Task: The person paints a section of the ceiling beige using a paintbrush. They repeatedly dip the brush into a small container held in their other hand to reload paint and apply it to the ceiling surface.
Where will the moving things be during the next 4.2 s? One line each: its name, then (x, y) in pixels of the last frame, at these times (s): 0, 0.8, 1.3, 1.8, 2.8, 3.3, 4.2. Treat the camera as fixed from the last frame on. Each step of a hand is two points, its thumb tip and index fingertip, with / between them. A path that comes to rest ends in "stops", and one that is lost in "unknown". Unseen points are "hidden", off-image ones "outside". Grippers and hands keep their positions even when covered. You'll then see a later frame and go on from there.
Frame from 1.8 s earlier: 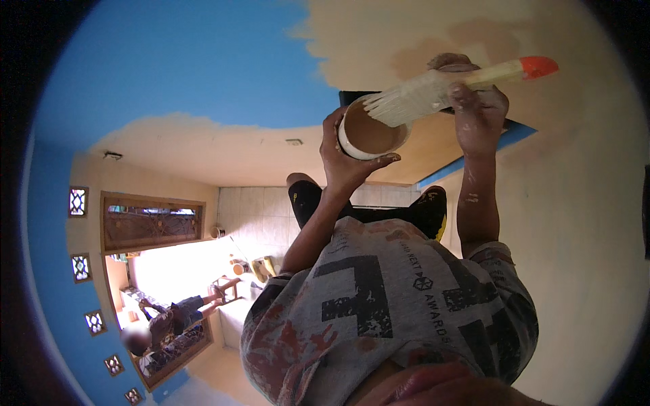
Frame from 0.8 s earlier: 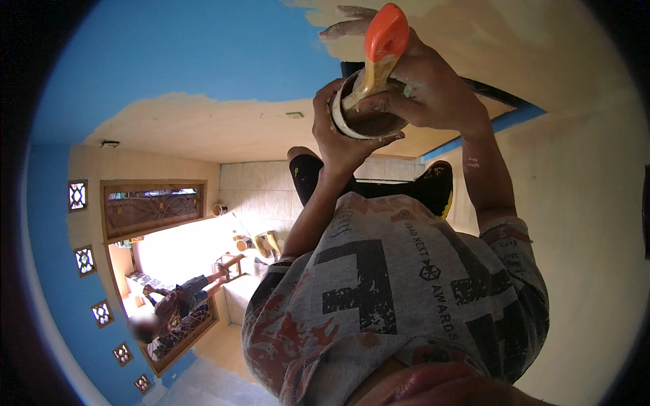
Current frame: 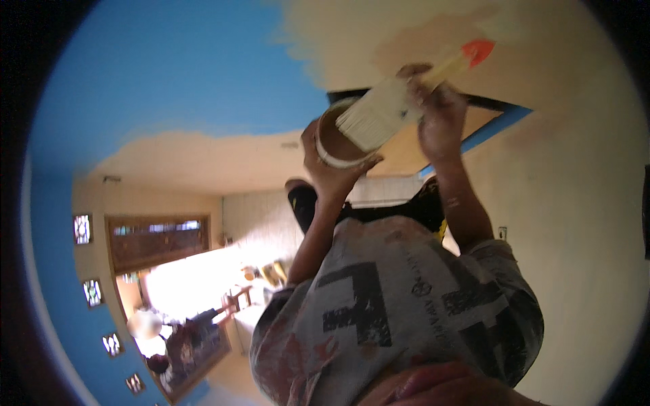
paintbrush with red-tipped wooden handle: (414, 92) (441, 126) (442, 119) (462, 108) (469, 31) (536, 67) (513, 66)
small white plastic paint container: (348, 135) (354, 125) (364, 125) (359, 124) (345, 128) (351, 133) (359, 132)
left hand: (380, 153)/(322, 118) (385, 148)/(334, 112) (391, 147)/(340, 113) (387, 146)/(339, 111) (371, 148)/(329, 120) (376, 155)/(334, 126) (380, 155)/(341, 120)
right hand: (411, 84)/(406, 75) (428, 118)/(436, 109) (426, 120)/(432, 115) (461, 103)/(460, 98) (456, 24)/(467, 24) (526, 54)/(531, 57) (504, 54)/(512, 58)

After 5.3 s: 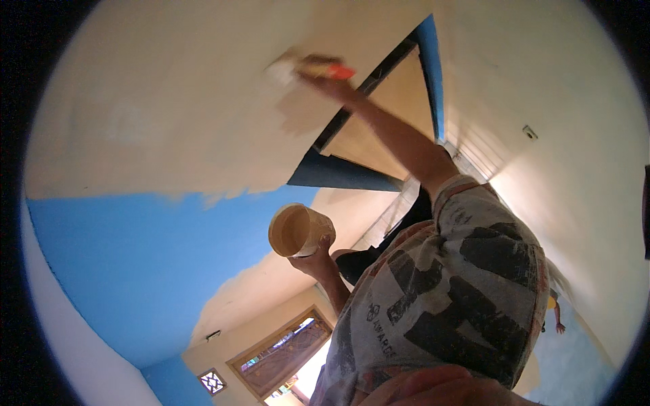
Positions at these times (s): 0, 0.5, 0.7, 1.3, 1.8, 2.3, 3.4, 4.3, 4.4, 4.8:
paintbrush with red-tipped wooden handle: (310, 70) (307, 85) (277, 140) (352, 79) (360, 75) (291, 142) (306, 62) outside outside (263, 28)
small white plastic paint container: (300, 230) (303, 236) (301, 228) (307, 226) (302, 247) (301, 244) (301, 238) (319, 229) (321, 231) (320, 221)
left hand: (326, 233)/(286, 232) (327, 236)/(290, 233) (327, 230)/(288, 226) (330, 230)/(297, 226) (323, 244)/(291, 246) (319, 243)/(292, 243) (327, 240)/(290, 239) (345, 233)/(306, 228) (347, 233)/(309, 228) (350, 227)/(307, 217)
right hand: (296, 79)/(298, 70) (297, 86)/(301, 76) (272, 143)/(274, 137) (335, 78)/(341, 70) (342, 72)/(347, 67) (282, 149)/(279, 139) (287, 73)/(292, 64) outside outside (241, 41)/(244, 24)

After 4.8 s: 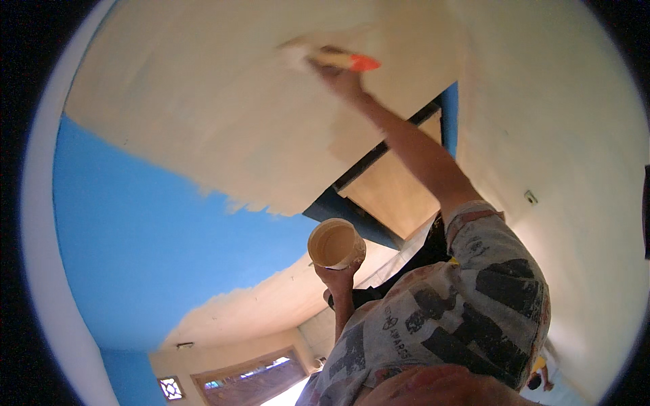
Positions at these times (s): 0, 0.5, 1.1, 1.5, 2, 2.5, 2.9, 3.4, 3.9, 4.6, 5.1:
paintbrush with red-tipped wooden handle: (329, 59) (462, 134) (378, 138) (306, 224) (297, 239) (307, 219) (337, 214) (342, 220) (339, 218) (336, 222) (340, 230)
small white plastic paint container: (335, 244) (344, 245) (332, 247) (319, 254) (314, 252) (313, 250) (325, 243) (325, 243) (318, 244) stops
left hand: (362, 254)/(323, 238) (370, 254)/(330, 243) (359, 253)/(313, 247) (348, 256)/(294, 253) (340, 251)/(289, 249) (342, 250)/(292, 249) (350, 248)/(304, 243) (348, 243)/(306, 241) (343, 245)/(301, 246) stops
right hand: (308, 63)/(315, 50) (454, 127)/(452, 135) (374, 134)/(375, 133) (305, 240)/(291, 221) (308, 259)/(292, 241) (309, 242)/(298, 228) (328, 224)/(326, 210) (331, 225)/(343, 218) (330, 224)/(335, 216) (330, 230)/(329, 218) (331, 237)/(332, 225)

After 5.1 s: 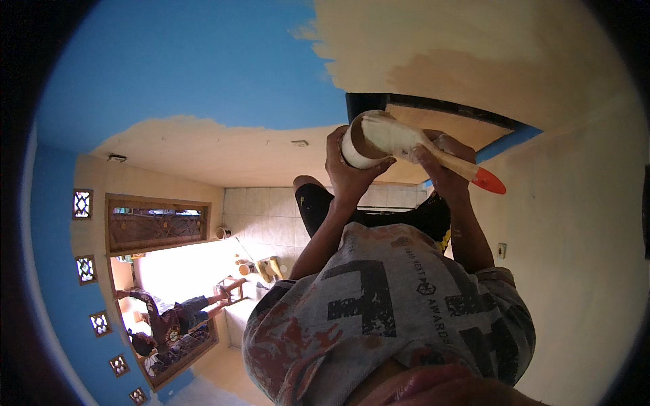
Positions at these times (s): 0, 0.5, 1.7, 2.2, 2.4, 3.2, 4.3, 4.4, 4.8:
paintbrush with red-tipped wooden handle: (429, 150) (447, 142) (425, 142) (436, 136) (434, 132) (405, 46) (474, 62) (493, 71) (487, 78)
small white plastic paint container: (370, 140) (371, 137) (367, 134) (372, 135) (367, 133) (346, 134) (333, 143) (334, 144) (348, 147)
left hand: (391, 158)/(349, 128) (395, 158)/(351, 126) (389, 152)/(347, 123) (393, 153)/(352, 124) (388, 150)/(347, 122) (369, 151)/(327, 127) (355, 159)/(316, 139) (357, 157)/(317, 137) (368, 162)/(330, 139)
right hand: (416, 149)/(421, 138) (442, 140)/(444, 128) (410, 138)/(413, 126) (420, 133)/(423, 121) (417, 133)/(419, 121) (394, 39)/(398, 34) (414, 41)/(421, 36) (446, 50)/(453, 47) (478, 65)/(487, 65)

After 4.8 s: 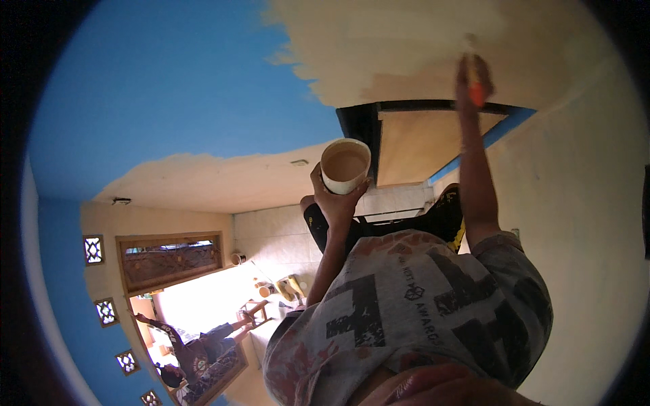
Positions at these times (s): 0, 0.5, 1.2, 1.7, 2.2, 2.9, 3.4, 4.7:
paintbrush with red-tipped wooden handle: (473, 70) (436, 65) (335, 81) (497, 93) (380, 90) (380, 86) (505, 107) (380, 92)
small white plastic paint container: (345, 166) (317, 177) (308, 179) (316, 177) (312, 175) (320, 170) (325, 174) (320, 169)
left hand: (367, 179)/(326, 161) (343, 186)/(301, 174) (333, 189)/(292, 176) (341, 187)/(301, 172) (339, 188)/(298, 168) (345, 184)/(303, 163) (347, 187)/(307, 166) (344, 183)/(303, 162)
right hand: (462, 58)/(471, 56) (423, 58)/(431, 53) (327, 79)/(330, 68) (488, 82)/(494, 79) (370, 86)/(377, 75) (365, 81)/(373, 72) (495, 95)/(502, 93) (379, 82)/(387, 78)

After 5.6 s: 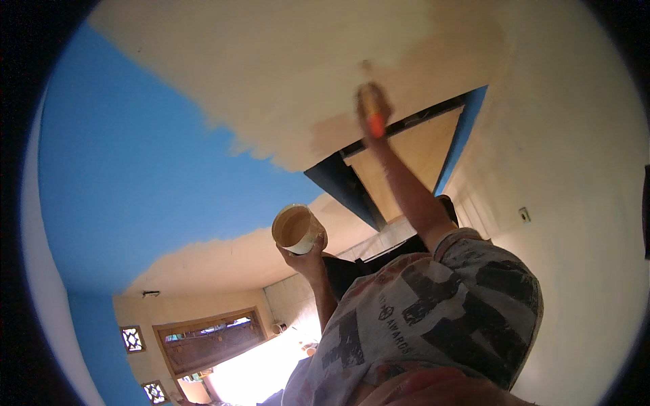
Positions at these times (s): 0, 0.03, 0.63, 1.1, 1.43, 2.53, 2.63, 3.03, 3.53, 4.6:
paintbrush with red-tipped wooden handle: (371, 100) (352, 108) (475, 80) (407, 146) (419, 143) (345, 120) (329, 140) (311, 166) (306, 181) (368, 153)
small white plastic paint container: (298, 229) (297, 229) (296, 229) (326, 215) (335, 207) (326, 194) (323, 197) stops
left hand: (320, 233)/(282, 227) (319, 233)/(281, 228) (318, 234)/(282, 229) (351, 224)/(307, 212) (359, 215)/(316, 205) (356, 205)/(301, 190) (354, 208)/(298, 194) (354, 207)/(297, 194) (355, 210)/(298, 195) (346, 204)/(299, 196)
right hand: (357, 94)/(363, 90) (339, 101)/(345, 96) (463, 73)/(465, 75) (410, 144)/(407, 143) (422, 144)/(417, 140) (337, 121)/(334, 113) (323, 151)/(317, 139) (316, 199)/(304, 173) (319, 206)/(299, 185) (362, 153)/(366, 148)

